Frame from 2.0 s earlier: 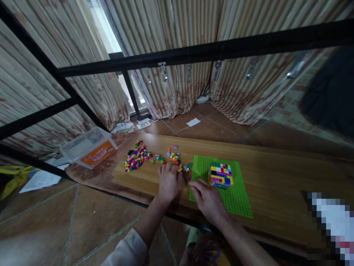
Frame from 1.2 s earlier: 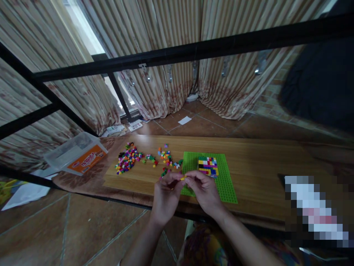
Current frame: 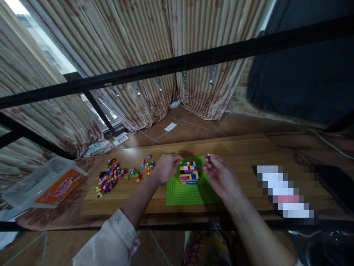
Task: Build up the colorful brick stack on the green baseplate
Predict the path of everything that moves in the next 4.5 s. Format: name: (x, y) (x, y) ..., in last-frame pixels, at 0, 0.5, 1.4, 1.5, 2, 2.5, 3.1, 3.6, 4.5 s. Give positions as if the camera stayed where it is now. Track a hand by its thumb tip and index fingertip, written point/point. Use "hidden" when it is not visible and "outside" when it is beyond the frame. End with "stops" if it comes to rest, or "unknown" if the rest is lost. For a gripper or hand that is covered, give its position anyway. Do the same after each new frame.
small yellow and purple brick piece: (208, 157) (207, 157) (207, 157) (205, 158) (204, 160) (203, 161) (175, 189) hidden hidden
left hand: (179, 163)/(185, 164) (181, 164)/(185, 168) (184, 164)/(182, 156) (183, 164)/(182, 157) (184, 165)/(183, 157) (183, 165)/(183, 157) (161, 177)/(162, 170) (142, 169)/(146, 166) (155, 198)/(155, 193)
right hand: (210, 155)/(211, 157) (209, 156)/(209, 158) (206, 156)/(208, 158) (206, 157)/(208, 158) (205, 158)/(206, 159) (203, 160)/(204, 161) (174, 187)/(175, 185) (161, 193)/(159, 196) (159, 199)/(151, 190)

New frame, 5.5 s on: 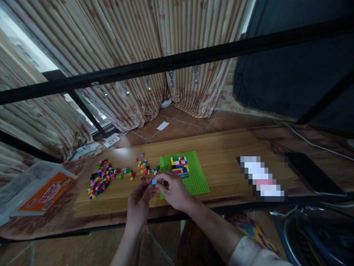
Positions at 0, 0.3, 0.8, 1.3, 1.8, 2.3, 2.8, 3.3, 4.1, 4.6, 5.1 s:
small light blue brick: (154, 182) (155, 183) (180, 155) (175, 158) (176, 159) hidden hidden hidden hidden hidden hidden
small light blue brick: hidden hidden hidden hidden hidden hidden hidden hidden hidden (172, 162) (184, 154)
left hand: (154, 186)/(153, 182) (155, 184)/(155, 186) (163, 167)/(164, 165) (171, 157)/(174, 158) (174, 157)/(177, 158) (174, 158)/(176, 159) (150, 175)/(152, 175) (150, 183)/(153, 179) (151, 171)/(154, 171) (171, 164)/(174, 161) (172, 156)/(173, 147)
right hand: (157, 185)/(154, 184) (157, 187)/(152, 185) (181, 157)/(179, 154) (176, 159)/(173, 157) (176, 160)/(174, 158) (176, 157)/(176, 154) (189, 151)/(188, 151) (187, 155)/(186, 154) (187, 154)/(185, 155) (175, 159)/(174, 169) (184, 154)/(183, 154)

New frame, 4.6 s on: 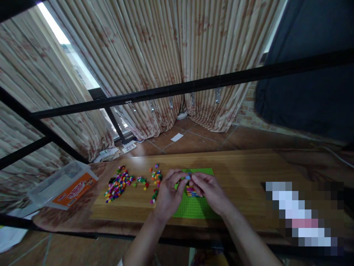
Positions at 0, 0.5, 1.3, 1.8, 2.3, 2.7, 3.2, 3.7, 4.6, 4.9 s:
small light blue brick: (188, 178) (200, 171) hidden hidden hidden hidden hidden hidden hidden hidden
small heap of colorful loose bricks: (157, 178) (157, 178) (157, 178) (157, 178) (157, 178) (157, 178) (157, 178) (157, 178) (159, 186) (161, 190)
left hand: (186, 180)/(190, 177) (188, 172)/(190, 162) (195, 172)/(196, 169) (195, 173)/(197, 170) (192, 171)/(194, 168) (148, 199)/(150, 193) (141, 189)/(146, 182) (140, 180)/(141, 174) (160, 165)/(161, 163) (161, 176)/(164, 175)
right hand: (192, 175)/(190, 186) (201, 172)/(199, 170) (192, 176)/(192, 174) (192, 178)/(191, 174) (204, 185)/(206, 179) (215, 185)/(217, 181) (208, 184)/(209, 179) (204, 181)/(205, 179) stops

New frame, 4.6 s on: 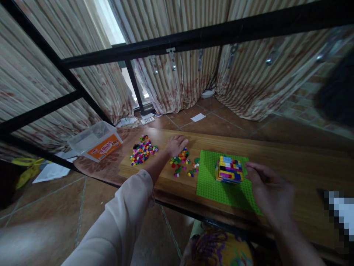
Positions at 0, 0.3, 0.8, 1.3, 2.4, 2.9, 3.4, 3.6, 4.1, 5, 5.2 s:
small lilac brick: hidden hidden hidden hidden hidden hidden (233, 177) (241, 180) (240, 180) (232, 159) (232, 159)
left hand: (187, 141)/(187, 138) (187, 152)/(189, 152) (205, 165)/(205, 160) (194, 162)/(195, 162) (156, 152)/(159, 152) (173, 152)/(172, 153) (242, 182)/(237, 185) (246, 179)/(242, 181) (244, 178)/(241, 182) (222, 148)/(223, 147) (229, 151)/(230, 150)
right hand: (249, 168)/(245, 166) (249, 168)/(244, 166) (248, 170)/(244, 167) (244, 170)/(242, 167) (243, 173)/(240, 171) (254, 171)/(249, 167) (236, 191)/(234, 180) (240, 186)/(236, 177) (239, 184)/(235, 174) (232, 160)/(230, 156) (232, 160)/(230, 156)

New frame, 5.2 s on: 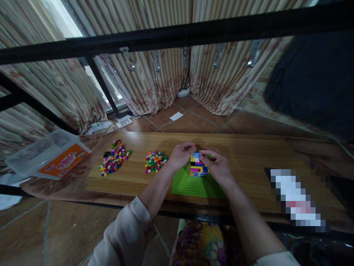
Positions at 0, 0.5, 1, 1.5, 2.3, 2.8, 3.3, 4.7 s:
left hand: (197, 149)/(198, 147) (203, 154)/(202, 151) (197, 148)/(197, 147) (152, 175)/(152, 171) (148, 173)/(148, 170) (150, 171)/(150, 169) (151, 171)/(150, 169) (186, 149)/(187, 148)
right hand: (200, 156)/(199, 153) (199, 157)/(199, 154) (208, 154)/(208, 149) (211, 155)/(211, 152) (209, 156)/(208, 154) (209, 155)/(208, 154) (208, 155)/(207, 154) (208, 154)/(205, 151)

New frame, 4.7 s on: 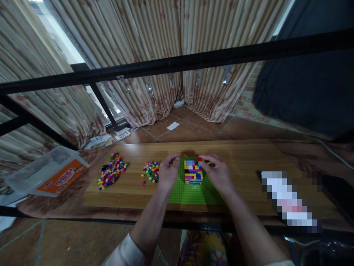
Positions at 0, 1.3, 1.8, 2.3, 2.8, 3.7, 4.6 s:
left hand: (180, 158)/(181, 157) (197, 163)/(197, 159) (176, 162)/(178, 159) (143, 190)/(144, 183) (142, 179)/(144, 172) (175, 171)/(174, 174) (185, 156)/(187, 156)
right hand: (200, 161)/(198, 158) (200, 161)/(199, 159) (203, 161)/(202, 159) (201, 164)/(201, 161) (202, 163)/(202, 161) (199, 162)/(198, 157) (205, 156)/(205, 154)

